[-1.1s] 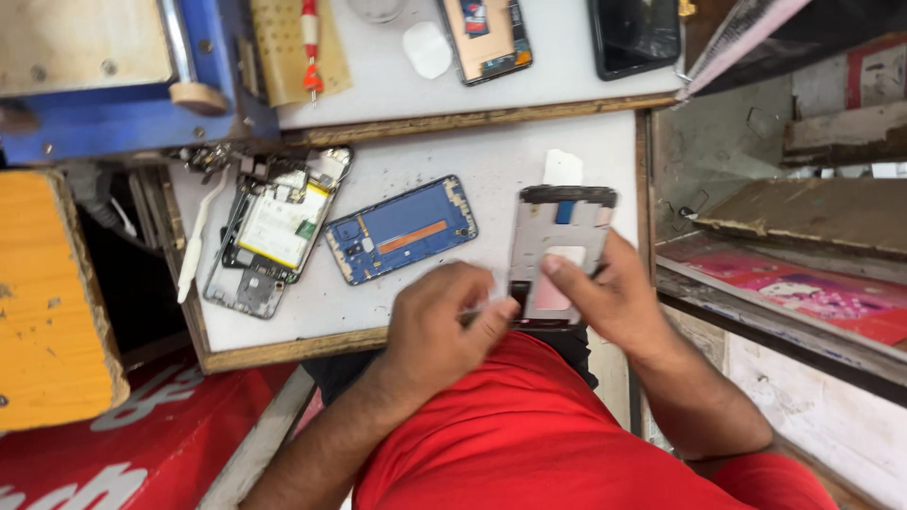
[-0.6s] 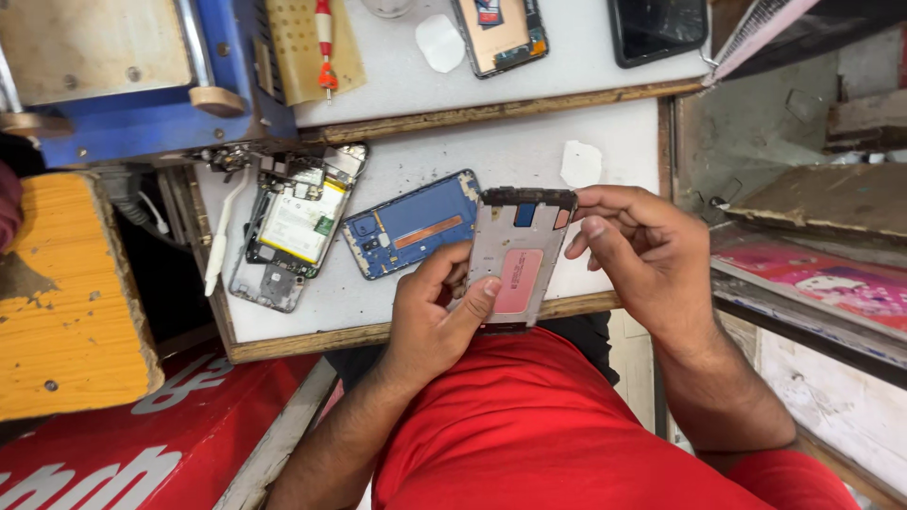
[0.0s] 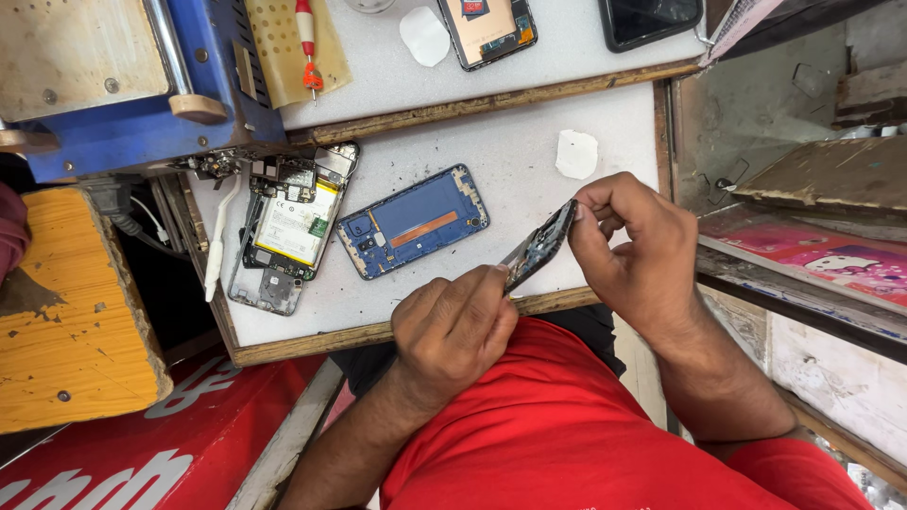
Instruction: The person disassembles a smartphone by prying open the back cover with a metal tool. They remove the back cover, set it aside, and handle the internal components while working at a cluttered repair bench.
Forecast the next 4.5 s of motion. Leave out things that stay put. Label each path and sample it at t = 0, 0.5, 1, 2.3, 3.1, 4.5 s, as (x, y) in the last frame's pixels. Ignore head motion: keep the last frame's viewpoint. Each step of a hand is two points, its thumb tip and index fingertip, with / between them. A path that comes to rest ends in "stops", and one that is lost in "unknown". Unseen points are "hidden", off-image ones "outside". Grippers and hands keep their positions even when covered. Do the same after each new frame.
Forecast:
gray phone mid-frame with pink label: (540, 245) (465, 234) (492, 243) (440, 220) (441, 225) (457, 209)
left hand: (500, 286)/(496, 264) (448, 256)/(440, 228) (471, 270)/(460, 245) (419, 241)/(411, 213) (445, 243)/(427, 211) (461, 230)/(444, 199)
right hand: (581, 203)/(587, 205) (588, 262)/(597, 261) (552, 193)/(548, 185) (569, 260)/(566, 235) (490, 251)/(485, 258) (509, 269)/(499, 249)

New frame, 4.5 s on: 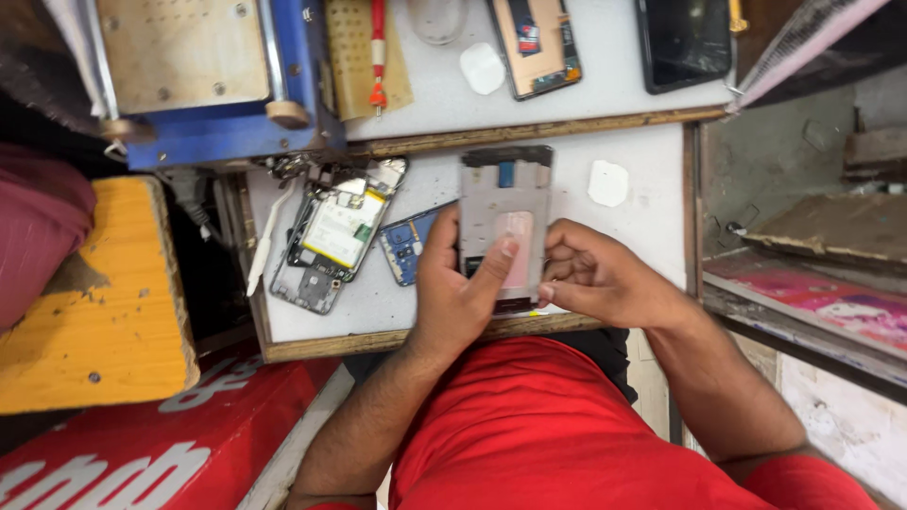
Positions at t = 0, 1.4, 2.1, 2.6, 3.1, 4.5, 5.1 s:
gray phone mid-frame with pink label: (505, 227) (504, 223) (528, 227) (470, 195) (554, 210) (549, 220) (374, 160)
left hand: (510, 244)/(495, 216) (417, 278)/(390, 236) (502, 277)/(495, 247) (466, 250)/(469, 231) (508, 268)/(505, 238) (513, 256)/(496, 244) (431, 210)/(395, 176)
right hand: (547, 285)/(537, 268) (528, 274)/(505, 235) (537, 249)/(531, 244) (531, 291)/(522, 286) (533, 246)/(531, 234) (533, 245)/(542, 230) (512, 317)/(518, 318)

